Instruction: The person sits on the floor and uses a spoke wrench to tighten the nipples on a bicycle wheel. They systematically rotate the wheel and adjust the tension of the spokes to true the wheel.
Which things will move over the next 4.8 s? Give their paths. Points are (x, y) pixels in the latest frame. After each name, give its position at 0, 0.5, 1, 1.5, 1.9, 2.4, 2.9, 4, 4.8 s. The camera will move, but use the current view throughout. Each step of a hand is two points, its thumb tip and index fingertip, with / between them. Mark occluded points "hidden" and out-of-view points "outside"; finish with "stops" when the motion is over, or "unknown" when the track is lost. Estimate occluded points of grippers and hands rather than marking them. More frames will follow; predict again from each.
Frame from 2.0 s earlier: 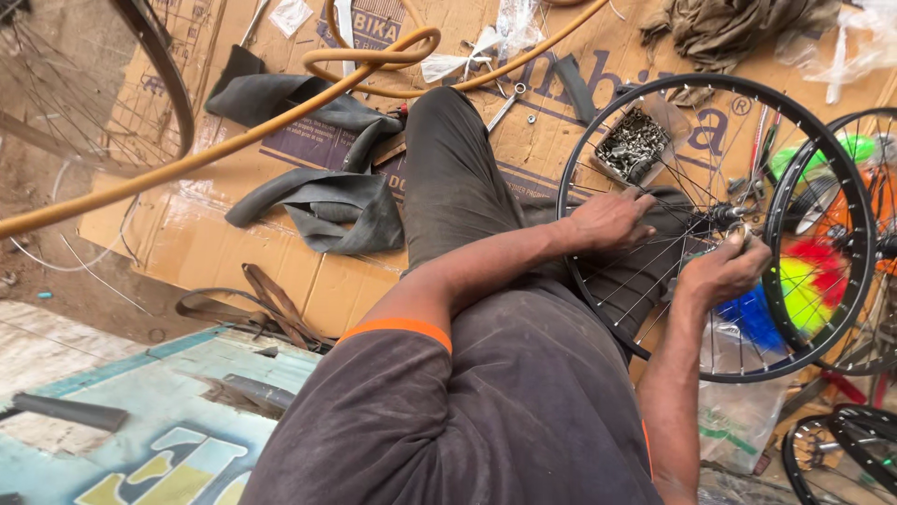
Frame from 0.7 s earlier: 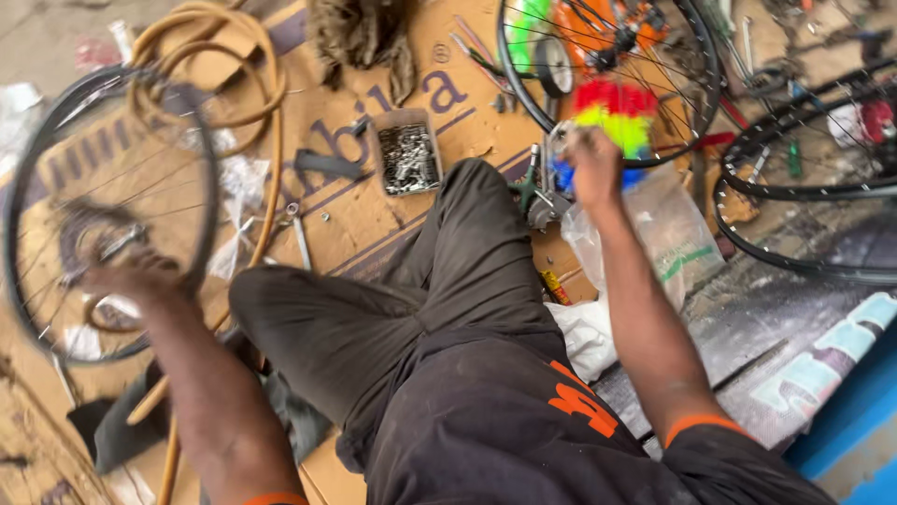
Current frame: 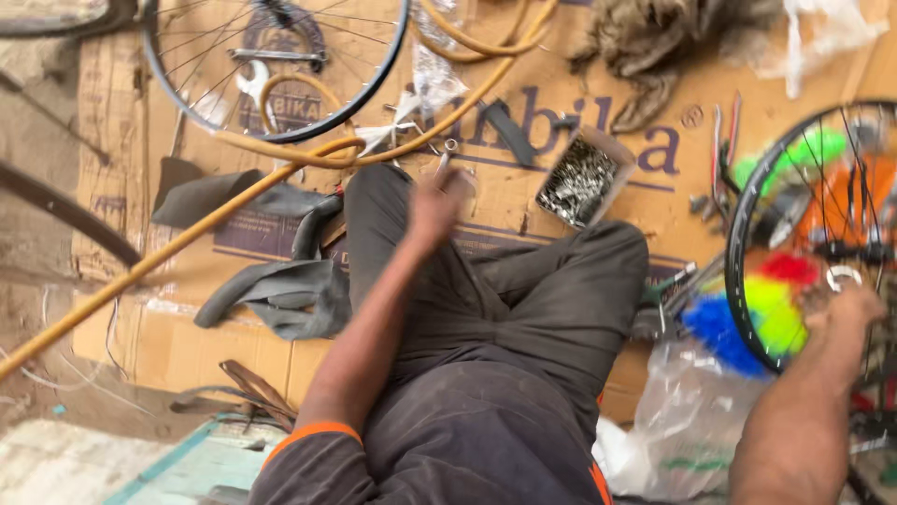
black spoked bicycle wheel: (874, 209) outside (744, 231) (762, 232) (759, 223) (763, 225) (753, 237) (733, 239) (783, 265)
round silver spoke wrench: outside outside (766, 263) (758, 273) (755, 267) (757, 264) (761, 269) (883, 351) outside
left hand: (464, 179)/(460, 171) (604, 201)/(602, 219) (559, 178)/(546, 174) (620, 266)/(619, 209) (615, 265)/(621, 221) (616, 260)/(626, 220) (616, 257)/(623, 205) (555, 187)/(548, 163) (629, 345)/(653, 330)

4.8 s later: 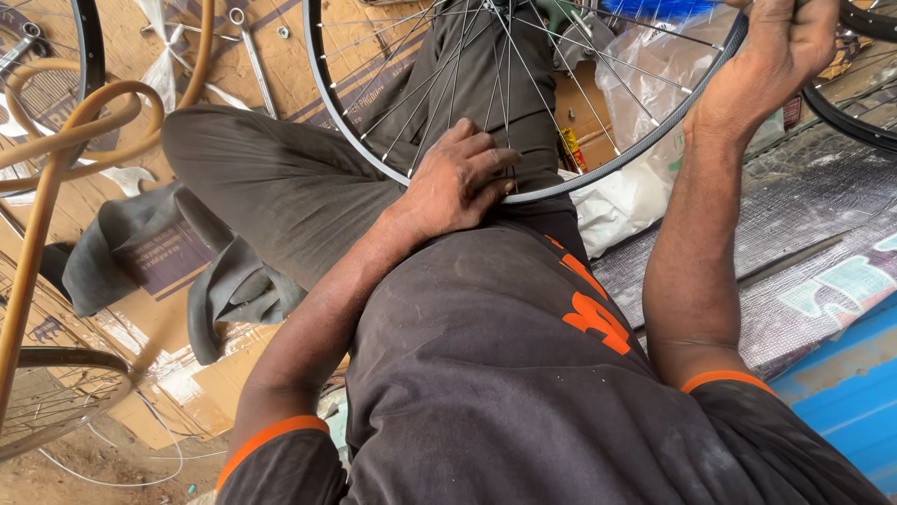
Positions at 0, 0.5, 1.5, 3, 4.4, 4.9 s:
black spoked bicycle wheel: (512, 21) outside (83, 41) outside outside outside
left hand: (511, 187)/(516, 155) (531, 176)/(549, 159) (146, 171)/(198, 176) (157, 165)/(207, 178) (500, 26)/(513, 30) (511, 43)/(522, 48)
right hand: outside outside outside outside (533, 32)/(531, 28) (539, 72)/(547, 52)

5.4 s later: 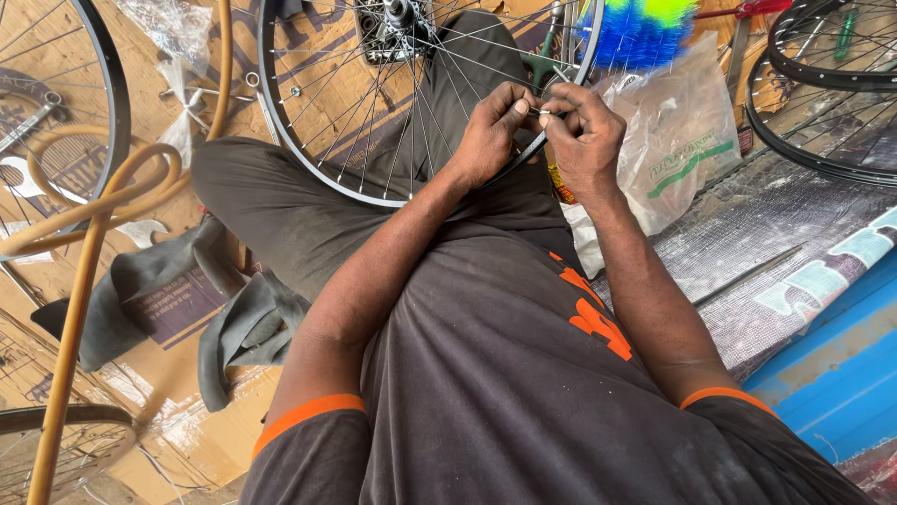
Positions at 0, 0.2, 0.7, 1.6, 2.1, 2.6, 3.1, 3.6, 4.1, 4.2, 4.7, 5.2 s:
black spoked bicycle wheel: (421, 31) (419, 27) (419, 27) (417, 28) (418, 29) (422, 38) (422, 42) (416, 45) stops
left hand: (524, 98)/(535, 106) (525, 97)/(535, 105) (525, 98)/(536, 104) (527, 99)/(537, 106) (525, 100)/(537, 107) (532, 106)/(543, 112) (537, 110)/(545, 116) stops
right hand: (547, 116)/(553, 87) (545, 117)/(553, 89) (547, 113)/(552, 88) (549, 112)/(551, 100) (548, 116)/(552, 100) (554, 121)/(559, 107) (555, 122)/(565, 111) (557, 121)/(566, 108) (567, 126)/(580, 105) (568, 125)/(582, 104) (563, 113)/(565, 100) (561, 114)/(567, 98)

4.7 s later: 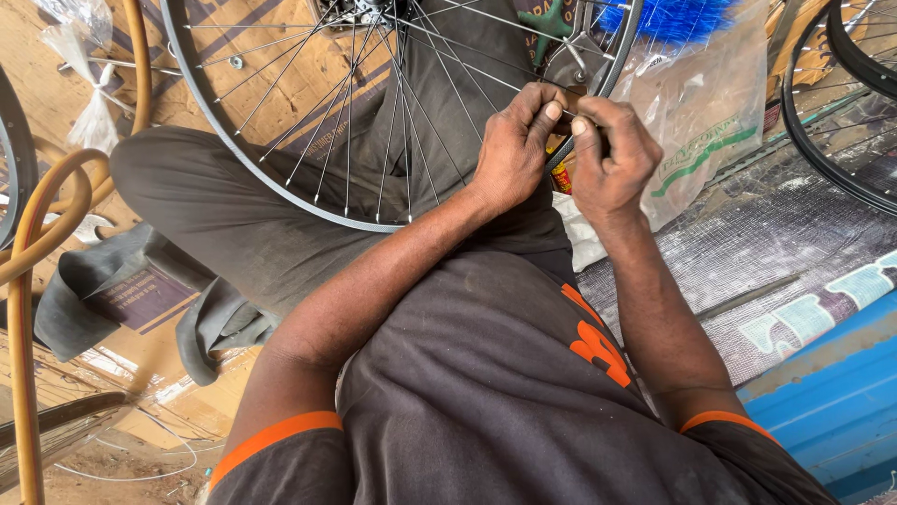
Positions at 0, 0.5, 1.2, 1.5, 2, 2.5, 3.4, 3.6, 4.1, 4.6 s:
black spoked bicycle wheel: (390, 20) (385, 21) (384, 23) (384, 25) (383, 26) (378, 20) (393, 1) (381, 3) (100, 93) outside
round silver spoke wrench: hidden hidden (584, 166) (582, 169) hidden hidden (606, 110) (564, 73) outside outside
left hand: (559, 103)/(564, 105) (556, 103)/(562, 106) (558, 105)/(563, 105) (559, 106)/(563, 104) (558, 106)/(561, 103) (560, 107)/(564, 106) (551, 109)/(539, 114) (514, 110)/(503, 124) (35, 101)/(118, 115) outside/(15, 170)
right hand: (582, 114)/(586, 99) (579, 111)/(588, 92) (596, 116)/(607, 89) (588, 124)/(606, 98) (588, 123)/(591, 114) (584, 119)/(581, 103) (632, 46)/(628, 28) outside outside outside

